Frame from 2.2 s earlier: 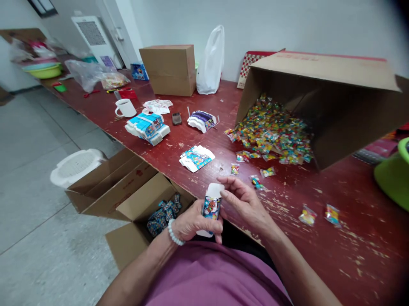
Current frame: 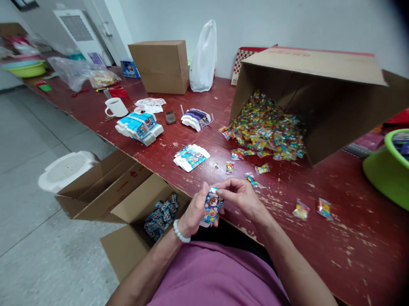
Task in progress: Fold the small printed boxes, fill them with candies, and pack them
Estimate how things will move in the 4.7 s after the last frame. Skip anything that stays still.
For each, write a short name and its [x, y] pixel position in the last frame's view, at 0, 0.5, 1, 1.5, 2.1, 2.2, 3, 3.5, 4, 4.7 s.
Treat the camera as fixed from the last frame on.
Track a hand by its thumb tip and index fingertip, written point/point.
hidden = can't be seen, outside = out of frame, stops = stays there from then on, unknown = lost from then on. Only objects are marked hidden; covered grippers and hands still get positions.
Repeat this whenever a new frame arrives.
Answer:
small blue printed candy box: [212, 207] [210, 207] [209, 208] [207, 195] [208, 192] [209, 194] [214, 202] [212, 208] stops
teal wrapped candy: [253, 180] [253, 180] [253, 180] [251, 177] [222, 192] [224, 193] hidden hidden hidden hidden
left hand: [207, 183]/[225, 187] [208, 183]/[226, 191] [207, 182]/[223, 188] [214, 194]/[207, 181] [209, 188]/[200, 178] [211, 193]/[203, 183] [212, 184]/[223, 189] [214, 189]/[220, 188] [211, 184]/[220, 184] [212, 186]/[224, 187]
right hand: [215, 191]/[216, 195] [216, 194]/[214, 197] [216, 197]/[210, 199] [250, 178]/[252, 177] [228, 196]/[225, 196] [228, 196]/[225, 195] [232, 190]/[229, 186] [220, 196]/[222, 198] [220, 195]/[218, 193] [216, 196]/[217, 200]

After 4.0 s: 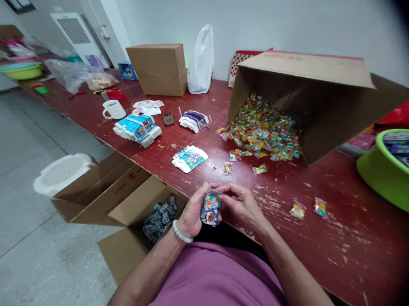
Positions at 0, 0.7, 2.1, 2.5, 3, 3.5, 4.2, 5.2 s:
small blue printed candy box: [190, 158] [190, 158] [192, 160] [187, 196] [197, 203] [209, 192] [208, 199] [209, 210]
left hand: [209, 185]/[219, 185] [210, 187]/[223, 188] [158, 185]/[159, 180] [185, 190]/[203, 192] [209, 205]/[214, 208] [214, 197]/[206, 182] [211, 199]/[206, 179] [209, 191]/[210, 190]
right hand: [218, 196]/[216, 193] [215, 197]/[215, 201] [201, 156]/[205, 157] [202, 176]/[203, 177] [209, 193]/[205, 183] [215, 186]/[215, 185] [215, 187]/[213, 184] [216, 192]/[218, 193]

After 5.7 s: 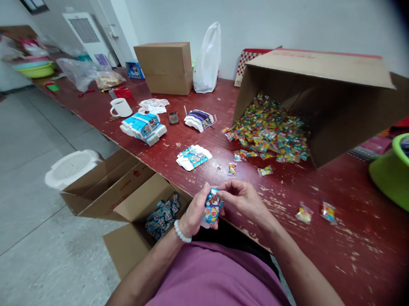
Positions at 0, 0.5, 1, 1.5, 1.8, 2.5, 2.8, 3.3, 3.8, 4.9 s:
small blue printed candy box: [212, 208] [211, 207] [212, 189] [201, 187] [204, 187] [209, 200] [207, 205] [210, 206] [212, 206] [210, 210]
yellow and red wrapped candy: [232, 168] [232, 168] [231, 167] [227, 175] [223, 184] hidden hidden hidden hidden hidden
left hand: [208, 183]/[224, 194] [209, 184]/[224, 189] [217, 185]/[214, 179] [201, 180]/[195, 174] [202, 186]/[194, 181] [208, 186]/[218, 189] [209, 187]/[213, 191] [209, 184]/[219, 188] [213, 191]/[220, 187] [210, 188]/[220, 188]
right hand: [216, 192]/[218, 193] [217, 195]/[215, 198] [228, 170]/[224, 164] [228, 169]/[228, 170] [228, 179]/[230, 179] [226, 188]/[225, 186] [217, 196]/[217, 198] [219, 193]/[220, 194] [215, 195]/[215, 194] [218, 198]/[217, 203]

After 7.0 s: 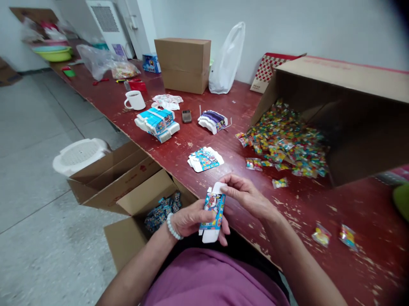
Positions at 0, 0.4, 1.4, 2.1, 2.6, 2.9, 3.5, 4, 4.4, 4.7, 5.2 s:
small blue printed candy box: [213, 212] [215, 210] [229, 209] [220, 218] [225, 216] [223, 217] [211, 196] [210, 196] [223, 206] [232, 223] [225, 214]
yellow and red wrapped candy: [257, 162] [257, 162] [257, 162] [257, 162] [257, 162] [257, 162] [258, 161] [261, 173] [251, 200] [247, 211] hidden
left hand: [214, 213]/[230, 213] [226, 221]/[229, 220] [233, 207]/[227, 192] [223, 192]/[234, 199] [226, 193]/[240, 196] [226, 193]/[236, 194] [220, 193]/[213, 183] [209, 190]/[202, 182] [228, 214]/[225, 193] [242, 235]/[240, 218] [227, 195]/[235, 200]
right hand: [222, 187]/[220, 188] [229, 199]/[222, 189] [239, 195]/[237, 195] [236, 203]/[235, 206] [235, 198]/[235, 202] [237, 207]/[234, 212] [256, 162]/[256, 156] [264, 168]/[265, 171] [255, 194]/[255, 197] [249, 201]/[250, 203] [243, 208]/[242, 205]

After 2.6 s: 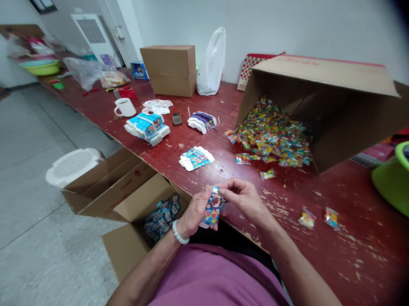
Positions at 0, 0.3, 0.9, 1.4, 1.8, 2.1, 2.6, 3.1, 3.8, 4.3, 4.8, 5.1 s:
small blue printed candy box: [213, 209] [211, 210] [200, 191] [199, 191] [211, 200] [220, 216] [214, 208] [210, 209] [212, 209] [209, 209] [202, 198] [165, 188]
yellow and red wrapped candy: [245, 157] [245, 157] [244, 156] [245, 166] [234, 190] [230, 201] hidden hidden hidden hidden hidden hidden
left hand: [210, 186]/[226, 189] [210, 186]/[223, 187] [207, 188]/[201, 180] [197, 186]/[191, 180] [213, 206]/[212, 188] [226, 223]/[226, 209] [212, 188]/[222, 193] [211, 190]/[216, 193] [212, 188]/[221, 186] [210, 187]/[219, 188] [201, 177]/[207, 178] [165, 180]/[167, 181]
right hand: [217, 190]/[218, 193] [220, 198]/[217, 203] [243, 157]/[243, 151] [248, 161]/[250, 164] [237, 185]/[239, 188] [231, 191]/[234, 194] [227, 198]/[226, 196] [218, 199]/[218, 198] [217, 196]/[219, 197] [213, 209]/[212, 199] [203, 210]/[198, 182] [206, 163]/[211, 154]

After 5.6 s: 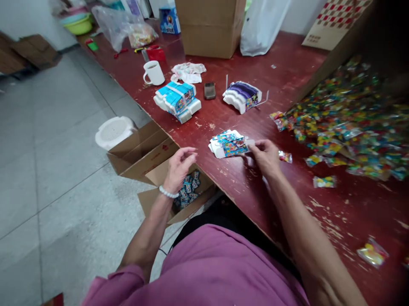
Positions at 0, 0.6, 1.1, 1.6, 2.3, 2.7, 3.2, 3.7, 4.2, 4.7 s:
small blue printed candy box: [234, 147] [257, 203] [272, 191] [270, 206] [256, 203] [261, 199] [254, 201] [244, 184] [240, 179] [257, 206]
multicolored wrapped candy: [285, 156] [285, 156] [285, 156] [285, 156] [285, 156] [285, 156] [285, 156] [279, 151] [257, 184] [265, 191]
left hand: [197, 155]/[195, 150] [275, 218]/[271, 218] [286, 206]/[274, 192] [278, 196]/[269, 186] [259, 176]/[272, 188] [263, 174]/[279, 183] [261, 175]/[271, 181] [258, 184]/[250, 171] [243, 176]/[231, 167] [263, 211]/[263, 196]
right hand: [247, 144]/[252, 146] [276, 183]/[271, 177] [282, 191]/[277, 192] [287, 191]/[282, 190] [275, 191]/[272, 194] [276, 186]/[273, 190] [270, 193]/[265, 198] [283, 152]/[284, 149] [267, 185]/[261, 186] [271, 193]/[267, 182]

